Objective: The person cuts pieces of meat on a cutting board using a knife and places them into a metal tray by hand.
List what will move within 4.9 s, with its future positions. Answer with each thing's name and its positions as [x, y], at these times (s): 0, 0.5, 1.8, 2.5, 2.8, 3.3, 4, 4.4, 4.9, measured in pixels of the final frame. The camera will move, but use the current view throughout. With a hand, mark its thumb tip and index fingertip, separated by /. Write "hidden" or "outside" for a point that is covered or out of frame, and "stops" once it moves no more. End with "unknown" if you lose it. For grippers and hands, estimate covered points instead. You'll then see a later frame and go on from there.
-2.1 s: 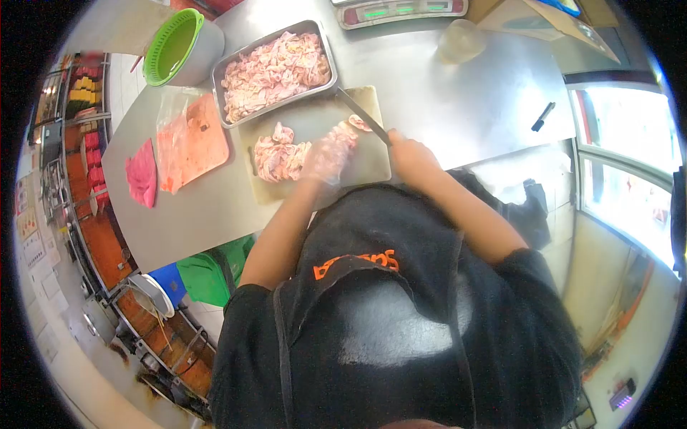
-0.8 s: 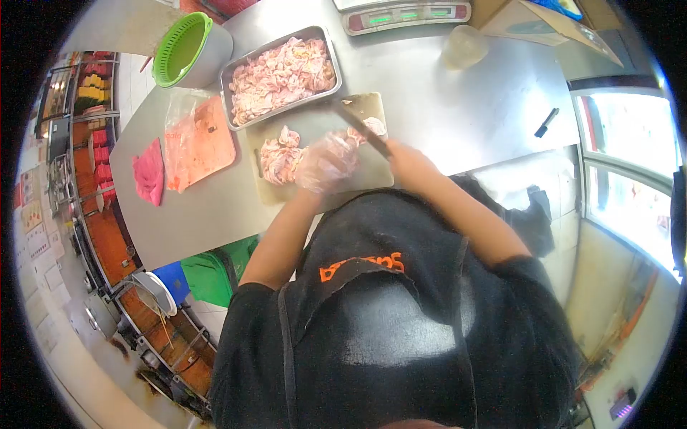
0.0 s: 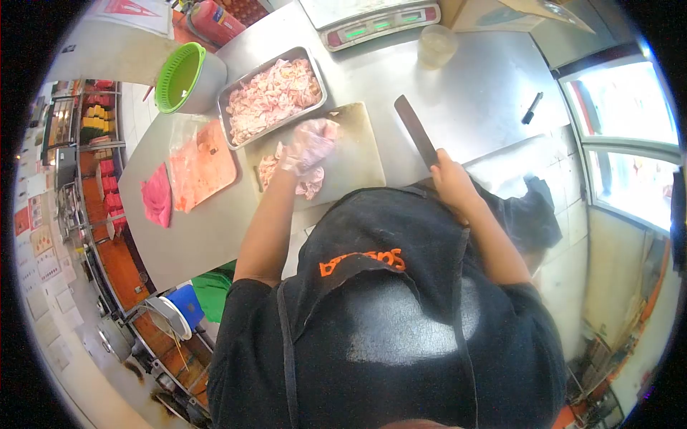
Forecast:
long kitchen knife: [419, 136] [417, 135] [381, 159] [379, 145] [390, 137] [372, 145] [341, 150] [349, 138] [349, 153]
pale pink meat piece: [321, 131] [248, 127] hidden hidden hidden hidden hidden hidden hidden
pale pink meat strip: [310, 183] [310, 183] [330, 155] [342, 147] [332, 145] [338, 150] [340, 159] [332, 154] [335, 157]
left hand: [334, 131]/[333, 136] [258, 130]/[255, 128] [325, 154]/[331, 154] [337, 152]/[333, 151] [341, 141]/[341, 150] [336, 156]/[325, 159] [349, 173]/[348, 168] [334, 163]/[330, 166] [329, 166]/[324, 168]
right hand: [435, 167]/[440, 158] [433, 167]/[438, 156] [411, 179]/[408, 170] [407, 171]/[408, 164] [416, 167]/[417, 162] [403, 170]/[401, 164] [363, 163]/[367, 162] [381, 162]/[377, 157] [382, 175]/[380, 169]

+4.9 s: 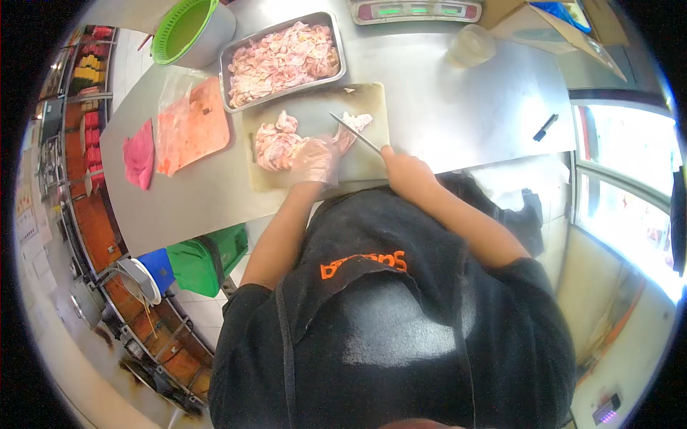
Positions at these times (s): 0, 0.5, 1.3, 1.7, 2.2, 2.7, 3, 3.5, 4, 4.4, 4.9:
long kitchen knife: [361, 136] [336, 130] [359, 137] [383, 127] [378, 126] [371, 132] [378, 139] [372, 134] [366, 144] [365, 146] [332, 129]
wide pink meat strip: hidden hidden hidden [324, 133] [347, 141] [340, 139] [344, 140] [342, 141] [346, 136] [349, 132] [344, 157]
left hand: [335, 145]/[328, 146] [345, 153]/[339, 152] [333, 139]/[324, 144] [341, 133]/[329, 146] [347, 134]/[338, 143] [342, 138]/[333, 139] [327, 146]/[321, 149] [320, 153]/[312, 153] [339, 142]/[330, 142] [343, 142]/[337, 148] [356, 171]/[353, 171]
right hand: [392, 165]/[391, 158] [362, 144]/[361, 141] [395, 162]/[391, 154] [410, 160]/[412, 153] [404, 161]/[405, 154] [405, 167]/[403, 158] [409, 169]/[403, 158] [407, 168]/[405, 158] [402, 171]/[398, 165] [401, 176]/[397, 168] [364, 153]/[364, 150]

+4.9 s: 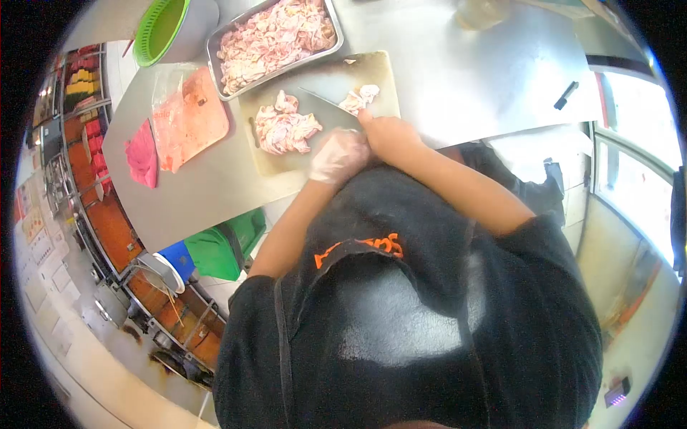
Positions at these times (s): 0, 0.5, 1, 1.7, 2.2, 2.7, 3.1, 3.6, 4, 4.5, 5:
long kitchen knife: [335, 105] [359, 121] [368, 108] [354, 107] [332, 90] [371, 94] [429, 102] [439, 101] [432, 99] [412, 100] [381, 117]
wide pink meat strip: [351, 134] [332, 117] [342, 110] [349, 103] [355, 98] [350, 101] [366, 91] [284, 62] hidden hidden hidden
long pink meat strip: hidden hidden hidden hidden hidden hidden hidden hidden [294, 120] [305, 107] [337, 109]
left hand: [364, 148]/[362, 148] [333, 116]/[342, 118] [336, 134]/[325, 137] [345, 112]/[341, 115] [353, 121]/[345, 118] [348, 118]/[341, 113] [370, 107]/[373, 96] [294, 70]/[298, 62] [275, 110]/[269, 107] [313, 101]/[315, 103] [347, 103]/[343, 111]
right hand: [372, 128]/[371, 124] [401, 148]/[396, 140] [408, 138]/[405, 132] [388, 138]/[386, 130] [366, 117]/[366, 111] [403, 123]/[398, 113] [445, 138]/[450, 127] [455, 139]/[460, 125] [449, 138]/[453, 123] [436, 138]/[439, 127] [417, 145]/[414, 135]

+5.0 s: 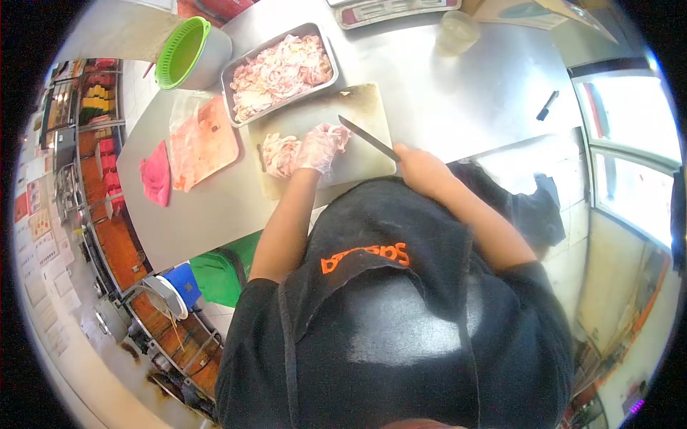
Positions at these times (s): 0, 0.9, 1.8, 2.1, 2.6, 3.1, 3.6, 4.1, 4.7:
long kitchen knife: [372, 140] [369, 125] [368, 130] [364, 141] [354, 124] [362, 122] [358, 131] [335, 116] [412, 119]
long pink meat strip: [335, 136] [340, 132] [344, 131] [342, 134] [344, 145] [344, 135] [344, 127] [352, 135] [357, 107]
left hand: [343, 130]/[340, 138] [331, 146]/[327, 160] [335, 137]/[330, 139] [343, 138]/[338, 141] [341, 136]/[351, 137] [336, 142]/[340, 142] [347, 133]/[344, 135] [360, 149]/[358, 151] [357, 123]/[365, 96]
right hand: [405, 164]/[402, 156] [404, 155]/[402, 147] [401, 156]/[400, 149] [399, 165]/[396, 158] [381, 146]/[382, 142] [394, 154]/[393, 147] [392, 157]/[390, 151] [364, 136]/[364, 131] [433, 151]/[434, 139]

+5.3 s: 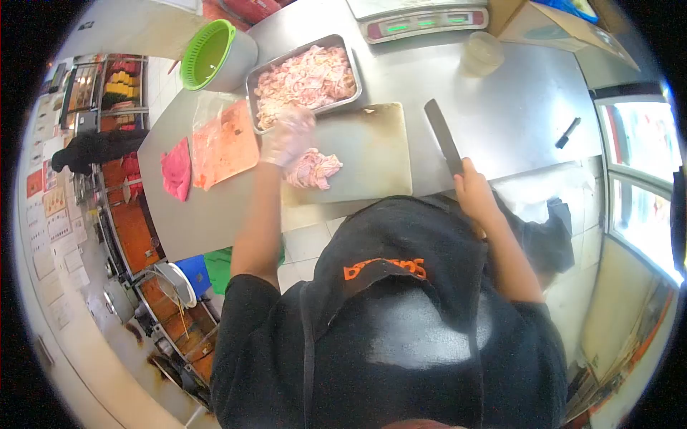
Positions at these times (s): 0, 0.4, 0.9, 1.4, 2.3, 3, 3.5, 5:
long kitchen knife: [445, 139] [437, 138] [424, 140] [418, 139] [428, 136] [397, 145] [384, 160] [352, 146]
pink meat strip: hidden hidden hidden [291, 156] [346, 155] [362, 148] [365, 150] [365, 156]
left hand: [311, 129]/[312, 116] [263, 130]/[257, 114] [303, 164]/[302, 165] [306, 161]/[298, 150] [343, 152]/[328, 137] [361, 151]/[356, 153] [368, 148]/[363, 152] [369, 170]/[362, 167]
right hand: [458, 176]/[463, 167] [451, 173]/[456, 161] [441, 174]/[445, 161] [436, 172]/[439, 160] [452, 165]/[453, 152] [426, 179]/[426, 173] [409, 187]/[409, 182] [379, 170]/[378, 163]

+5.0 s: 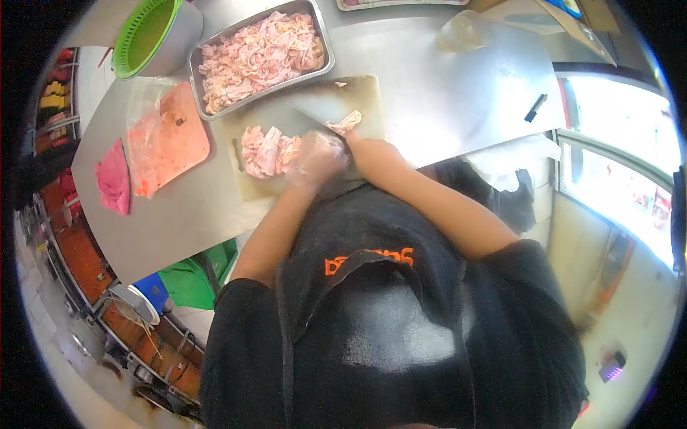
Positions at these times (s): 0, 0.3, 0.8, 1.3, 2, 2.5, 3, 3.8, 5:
long kitchen knife: [324, 124] [337, 116] [352, 135] [330, 128] [321, 117] [403, 125] [417, 129] [393, 130] [387, 130]
pink meat strip: [337, 134] [340, 138] [341, 134] [339, 136] [333, 163] [345, 120] [222, 73] [203, 63] hidden
pale pink meat piece: hidden hidden hidden hidden hidden hidden [252, 144] [252, 144] [230, 149]
left hand: [342, 150]/[334, 147] [340, 152]/[329, 151] [346, 142]/[334, 145] [346, 153]/[338, 145] [347, 180]/[342, 179] [356, 132]/[356, 130] [239, 67]/[240, 63] [192, 67]/[190, 66] [229, 152]/[219, 147]
right hand: [358, 150]/[354, 141] [372, 145]/[369, 137] [388, 164]/[384, 156] [364, 150]/[365, 146] [351, 138]/[351, 134] [421, 165]/[425, 155] [429, 169]/[433, 156] [414, 167]/[418, 154] [408, 166]/[411, 154]

